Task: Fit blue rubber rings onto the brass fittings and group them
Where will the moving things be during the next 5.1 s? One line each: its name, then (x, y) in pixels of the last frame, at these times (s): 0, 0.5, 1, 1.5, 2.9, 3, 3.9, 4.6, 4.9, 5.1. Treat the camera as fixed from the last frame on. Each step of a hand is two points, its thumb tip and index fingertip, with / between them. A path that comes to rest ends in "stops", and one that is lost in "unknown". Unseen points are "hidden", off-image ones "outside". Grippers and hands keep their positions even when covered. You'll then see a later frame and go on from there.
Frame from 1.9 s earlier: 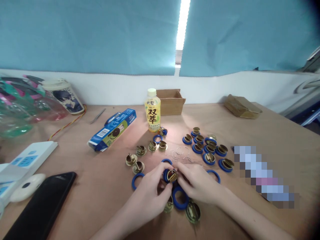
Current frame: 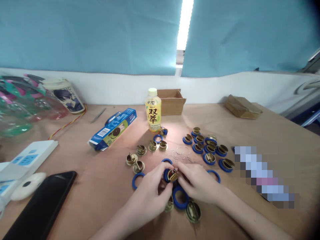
brass fitting with blue rubber ring: (171, 175) (171, 175) (171, 175) (171, 175) (172, 175) (172, 176) (173, 168) (169, 166) (171, 170) (171, 170)
left hand: (170, 183)/(177, 176) (170, 184)/(177, 176) (169, 184)/(178, 173) (170, 183)/(177, 176) (170, 183)/(180, 173) (170, 183)/(179, 175) (168, 172)/(173, 163) (174, 171)/(170, 160) (178, 176)/(173, 166) (178, 176)/(174, 167)
right hand: (179, 177)/(172, 173) (179, 176)/(173, 174) (179, 177)/(172, 174) (179, 177)/(173, 174) (179, 177)/(174, 175) (179, 177)/(176, 177) (181, 166)/(175, 164) (181, 167)/(176, 164) (187, 152)/(185, 149) (186, 151)/(186, 152)

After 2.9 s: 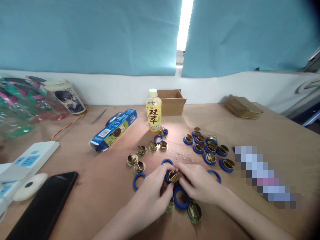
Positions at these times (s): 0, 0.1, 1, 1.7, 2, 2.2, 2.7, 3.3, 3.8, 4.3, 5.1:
brass fitting with blue rubber ring: (173, 176) (173, 177) (173, 168) (170, 166) (172, 171) (172, 171) (173, 171) stops
left hand: (171, 184)/(180, 174) (171, 183)/(180, 175) (169, 173)/(173, 164) (175, 172)/(170, 161) (178, 177)/(173, 167) (179, 177)/(174, 168) (179, 177)/(175, 168) (179, 177)/(175, 169) (178, 176)/(174, 169) (179, 178)/(176, 170) (179, 178)/(176, 171)
right hand: (180, 178)/(174, 176) (180, 178)/(176, 178) (182, 167)/(176, 165) (181, 168)/(177, 165) (187, 152)/(186, 149) (186, 151)/(187, 152) (187, 150)/(187, 151) (187, 151)/(187, 152) (185, 152)/(189, 154) (185, 153)/(188, 156) (182, 155)/(186, 157)

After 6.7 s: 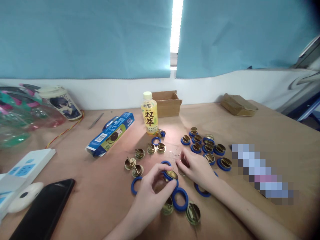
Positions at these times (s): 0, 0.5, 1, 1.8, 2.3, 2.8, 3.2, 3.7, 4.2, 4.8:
right hand: (178, 159)/(183, 161) (179, 159)/(182, 163) (179, 158)/(182, 162) (180, 166)/(181, 163) (180, 166)/(181, 164) (180, 166)/(181, 165) (181, 166)/(181, 165) (183, 167)/(181, 165) stops

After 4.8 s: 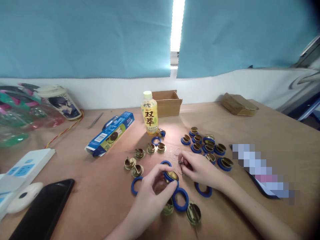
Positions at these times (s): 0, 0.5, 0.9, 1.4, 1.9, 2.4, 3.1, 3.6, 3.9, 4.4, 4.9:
brass fitting with blue rubber ring: (171, 177) (172, 178) (172, 179) (172, 179) (172, 179) (172, 179) (173, 179) (173, 179) (174, 182) stops
left hand: (176, 182)/(175, 173) (177, 184)/(176, 176) (176, 184)/(176, 176) (176, 184)/(176, 176) (176, 183)/(176, 176) (177, 185)/(176, 176) (176, 184)/(176, 176) (177, 185)/(176, 177) (178, 189)/(178, 179) (179, 191)/(181, 183) (179, 192)/(181, 182)

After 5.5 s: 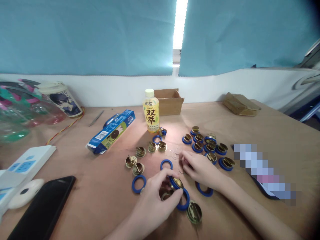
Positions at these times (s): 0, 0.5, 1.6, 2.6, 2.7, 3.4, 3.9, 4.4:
left hand: (180, 191)/(182, 181) (179, 191)/(183, 183) (179, 196)/(185, 188) stops

